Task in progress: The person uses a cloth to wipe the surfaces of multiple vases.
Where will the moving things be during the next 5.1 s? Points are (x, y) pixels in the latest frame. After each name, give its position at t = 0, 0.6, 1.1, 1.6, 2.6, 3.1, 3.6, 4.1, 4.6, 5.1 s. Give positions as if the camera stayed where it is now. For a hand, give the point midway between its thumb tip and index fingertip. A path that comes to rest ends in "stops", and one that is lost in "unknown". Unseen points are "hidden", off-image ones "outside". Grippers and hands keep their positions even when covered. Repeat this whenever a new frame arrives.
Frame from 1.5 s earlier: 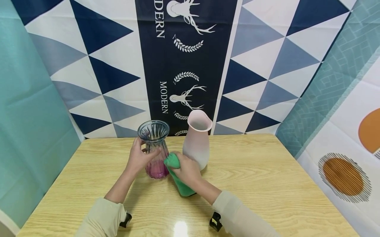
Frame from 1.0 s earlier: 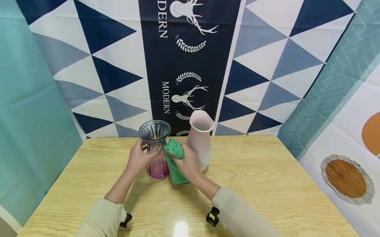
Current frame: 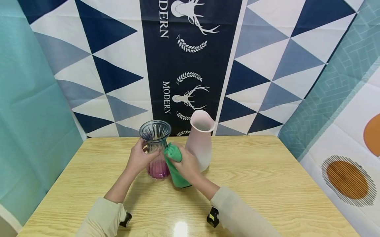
green cloth: (176, 166) (178, 174) (180, 178) (177, 169) (172, 159) (173, 164) (176, 173) (179, 180) (177, 170) (174, 157)
right hand: (175, 150) (177, 159) (179, 163) (178, 151) (171, 144) (173, 149) (175, 158) (177, 166) (176, 153) (175, 142)

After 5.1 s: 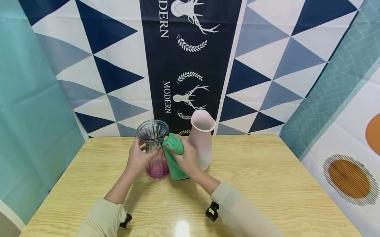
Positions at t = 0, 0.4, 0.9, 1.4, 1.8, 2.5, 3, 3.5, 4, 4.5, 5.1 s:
green cloth: (175, 157) (174, 156) (173, 160) (176, 168) (178, 174) (178, 173) (174, 158) (173, 159) (175, 165) (177, 172) (180, 179)
right hand: (176, 142) (174, 141) (172, 145) (175, 153) (177, 160) (177, 157) (176, 143) (173, 143) (174, 151) (176, 158) (178, 163)

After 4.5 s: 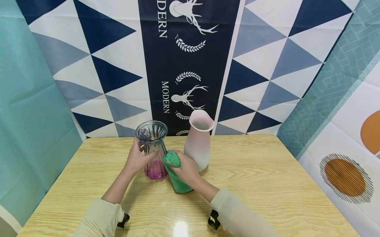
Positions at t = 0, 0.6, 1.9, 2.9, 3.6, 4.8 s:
green cloth: (176, 172) (179, 179) (173, 159) (175, 171) (179, 179) (173, 161)
right hand: (174, 157) (176, 163) (171, 144) (174, 156) (176, 163) (175, 147)

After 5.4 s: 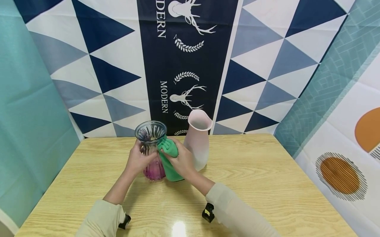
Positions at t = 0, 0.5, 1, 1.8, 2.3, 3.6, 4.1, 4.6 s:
green cloth: (170, 159) (172, 164) (175, 172) (177, 176) (173, 161) (174, 167) (176, 175) (178, 180)
right hand: (171, 145) (171, 149) (173, 156) (175, 158) (174, 145) (172, 151) (174, 160) (176, 164)

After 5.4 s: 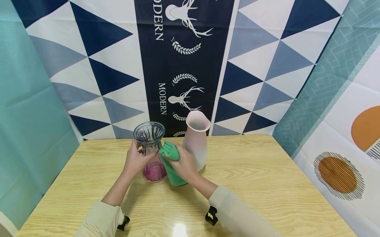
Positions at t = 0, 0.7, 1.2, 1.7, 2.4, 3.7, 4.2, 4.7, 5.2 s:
green cloth: (172, 164) (169, 159) (171, 162) (172, 167) (174, 173) (172, 161) (170, 158) (170, 162) (173, 170)
right hand: (172, 149) (169, 145) (170, 147) (171, 152) (173, 158) (173, 144) (170, 142) (170, 145) (171, 152)

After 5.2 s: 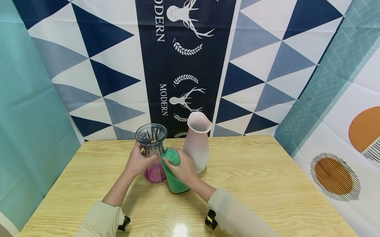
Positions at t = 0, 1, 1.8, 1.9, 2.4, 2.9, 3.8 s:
green cloth: (174, 171) (178, 181) (175, 164) (175, 162) (171, 163) (173, 169) (179, 181)
right hand: (172, 153) (174, 162) (176, 147) (175, 146) (170, 147) (171, 152) (174, 164)

